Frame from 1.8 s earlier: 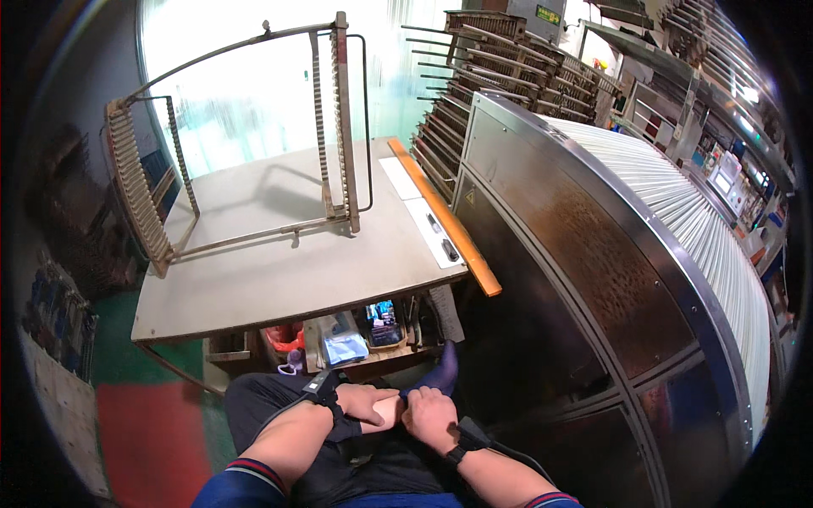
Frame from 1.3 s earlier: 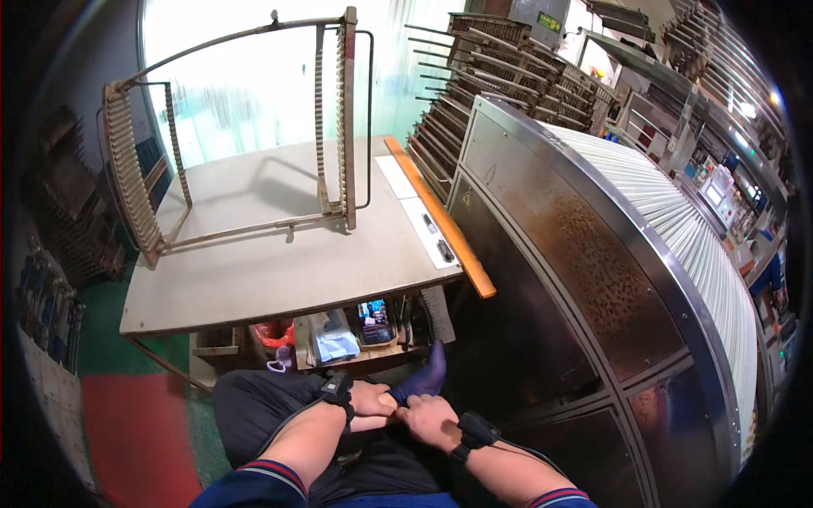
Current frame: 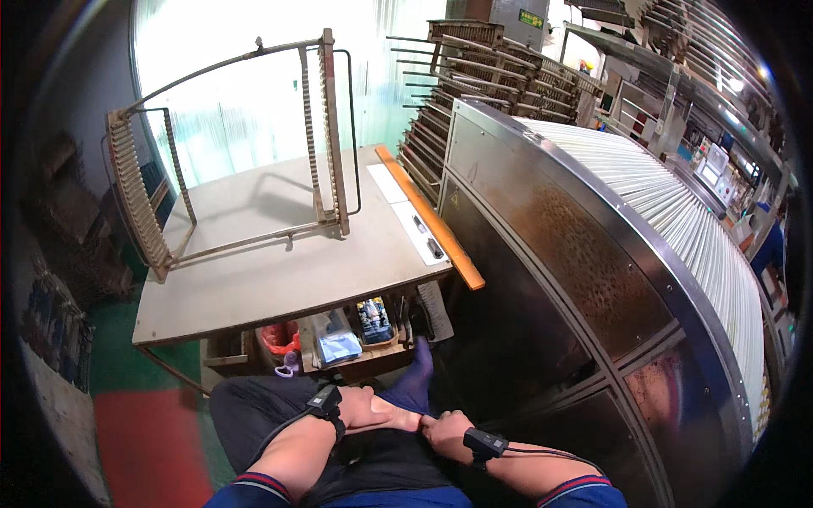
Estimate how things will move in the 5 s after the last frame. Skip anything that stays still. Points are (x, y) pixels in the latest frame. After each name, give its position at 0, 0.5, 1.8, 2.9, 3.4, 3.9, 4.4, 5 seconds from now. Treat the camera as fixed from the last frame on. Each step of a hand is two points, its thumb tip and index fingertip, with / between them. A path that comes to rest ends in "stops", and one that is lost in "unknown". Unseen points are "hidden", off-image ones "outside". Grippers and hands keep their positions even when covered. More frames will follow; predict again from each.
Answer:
left hand: (390, 418)/(364, 399) (374, 428)/(346, 410) (397, 413)/(374, 400) (426, 373)/(428, 368) (418, 373)/(421, 359) (425, 358)/(426, 350) (442, 381)/(439, 378) (421, 405)/(420, 398)
right hand: (430, 432)/(430, 423) (418, 434)/(407, 426) (457, 407)/(446, 391) (431, 386)/(438, 370) (439, 379)/(445, 366) (451, 373)/(457, 362) (449, 378)/(448, 373) (442, 385)/(445, 373)

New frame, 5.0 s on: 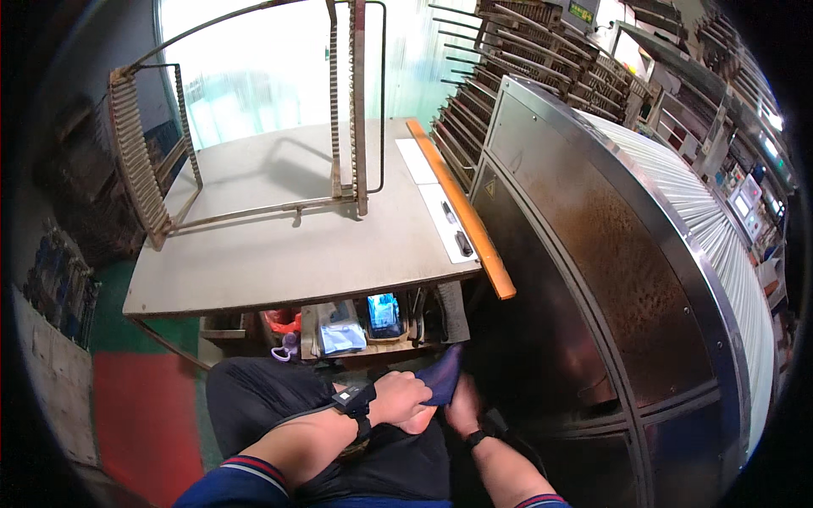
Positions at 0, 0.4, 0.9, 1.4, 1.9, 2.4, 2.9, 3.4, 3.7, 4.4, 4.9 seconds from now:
left hand: (421, 409)/(421, 401) (425, 414)/(425, 403) (424, 412)/(423, 404) (424, 414)/(423, 406) (399, 413)/(400, 402) (395, 429)/(402, 417) (387, 413)/(374, 393) (362, 413)/(340, 391) (356, 425)/(333, 405) (332, 434)/(307, 420) (315, 435)/(291, 427)
right hand: (447, 388)/(452, 375) (449, 395)/(454, 386) (448, 410)/(450, 393) (434, 398)/(439, 395) (439, 416)/(446, 413) (408, 430)/(410, 417) (390, 444)/(396, 429) (365, 444)/(369, 434) (364, 450)/(366, 440) (350, 458)/(349, 442) (328, 452)/(333, 445)

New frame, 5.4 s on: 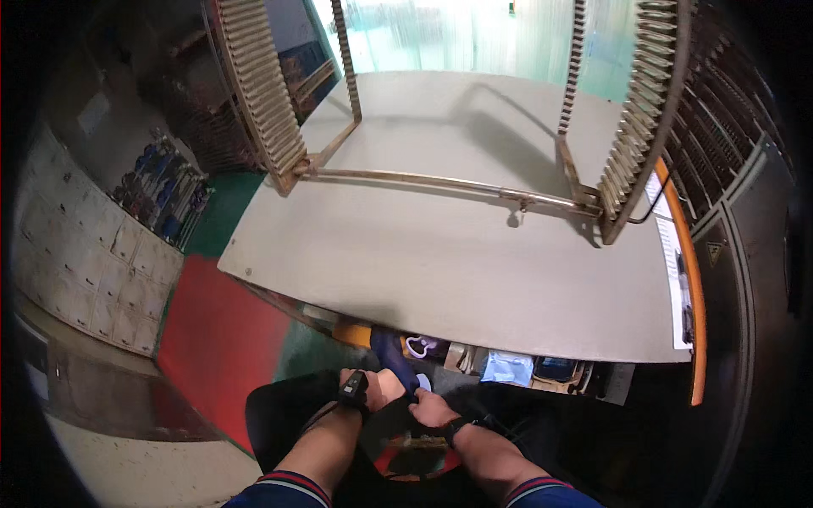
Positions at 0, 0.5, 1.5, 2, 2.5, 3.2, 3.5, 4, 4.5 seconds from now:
left hand: (388, 401)/(370, 390) (386, 382)/(378, 381) (366, 388)/(361, 385) (364, 385)/(360, 382) (348, 381)/(348, 377) (335, 386)/(334, 388) (346, 378)/(342, 376) (371, 377)/(381, 380) (377, 372)/(381, 371)
right hand: (410, 407)/(416, 397) (390, 414)/(392, 408) (403, 429)/(403, 423) (398, 435)/(398, 431) (381, 432)/(378, 427) (375, 430)/(379, 429) (375, 426)/(376, 427) (639, 418)/(629, 385) unknown

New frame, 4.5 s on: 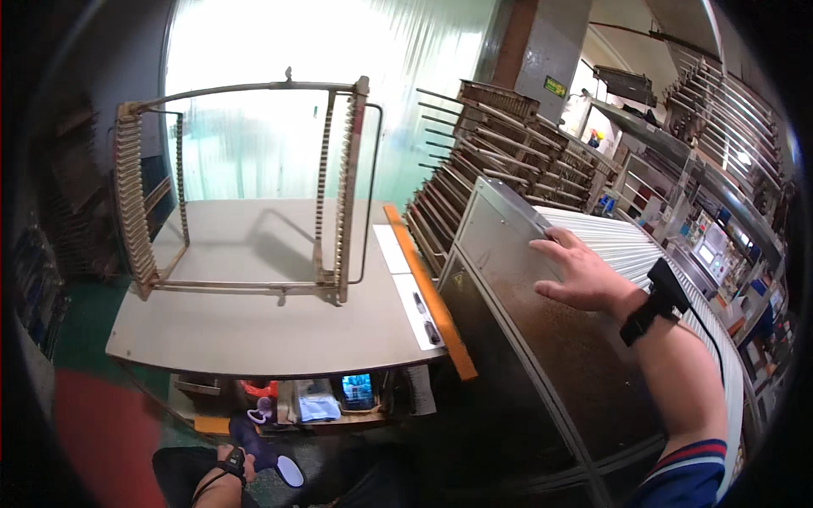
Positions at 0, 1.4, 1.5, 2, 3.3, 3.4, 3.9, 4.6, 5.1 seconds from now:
left hand: (248, 454)/(251, 454) (240, 463)/(238, 460) (237, 465)/(235, 461) (229, 425)/(230, 428) (249, 418)/(243, 415) (253, 420)/(246, 417) (251, 419)/(248, 416) (311, 454)/(310, 449) (288, 299)/(277, 278)
right hand: (539, 286)/(536, 246) (585, 271)/(568, 243) (582, 271)/(566, 243) (566, 269)/(567, 256) (483, 346)/(489, 335) (494, 348)/(498, 339) (556, 262)/(549, 238) (552, 267)/(549, 234) (560, 265)/(554, 234)

